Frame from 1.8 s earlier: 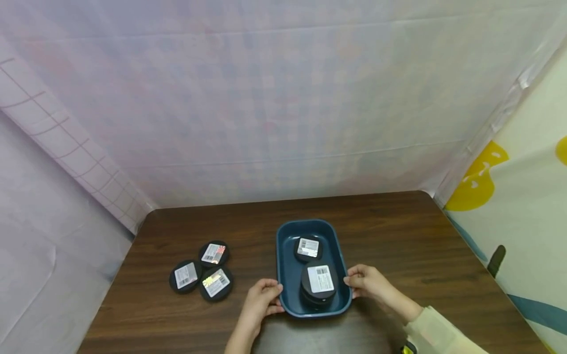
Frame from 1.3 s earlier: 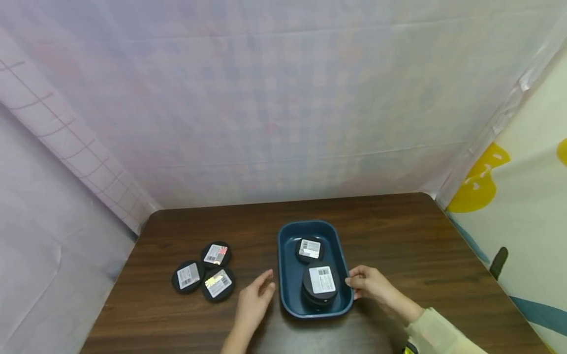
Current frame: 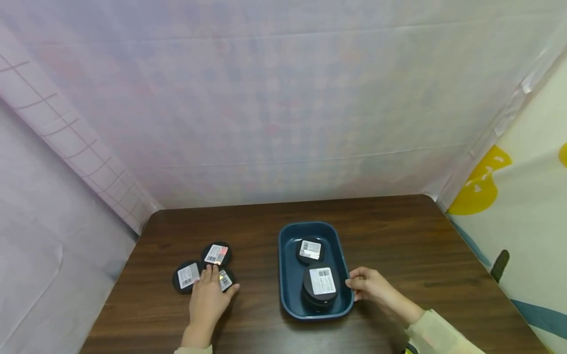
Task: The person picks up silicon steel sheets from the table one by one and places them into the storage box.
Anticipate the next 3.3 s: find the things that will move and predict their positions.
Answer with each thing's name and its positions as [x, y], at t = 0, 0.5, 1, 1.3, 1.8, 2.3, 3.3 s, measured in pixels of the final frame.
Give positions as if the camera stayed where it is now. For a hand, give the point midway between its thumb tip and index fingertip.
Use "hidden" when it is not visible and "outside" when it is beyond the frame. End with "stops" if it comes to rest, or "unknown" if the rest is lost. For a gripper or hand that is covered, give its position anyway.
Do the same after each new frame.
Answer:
black round disc with label: [221, 283] [222, 283] [224, 285] [227, 288] [233, 288] [246, 267] [297, 242]
left hand: [224, 275] [221, 279] [225, 283] [230, 286] [236, 285] [251, 264] [299, 241]

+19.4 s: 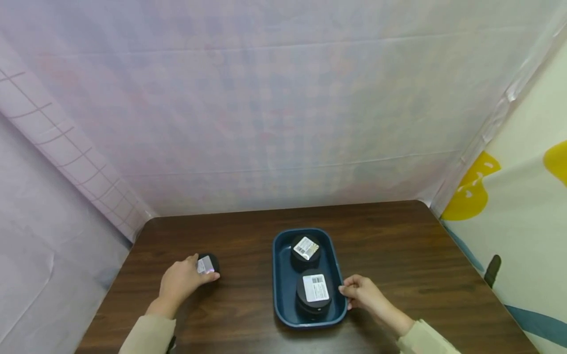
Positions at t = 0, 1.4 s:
black round disc with label: [203, 267] [277, 242]
left hand: [206, 264] [280, 240]

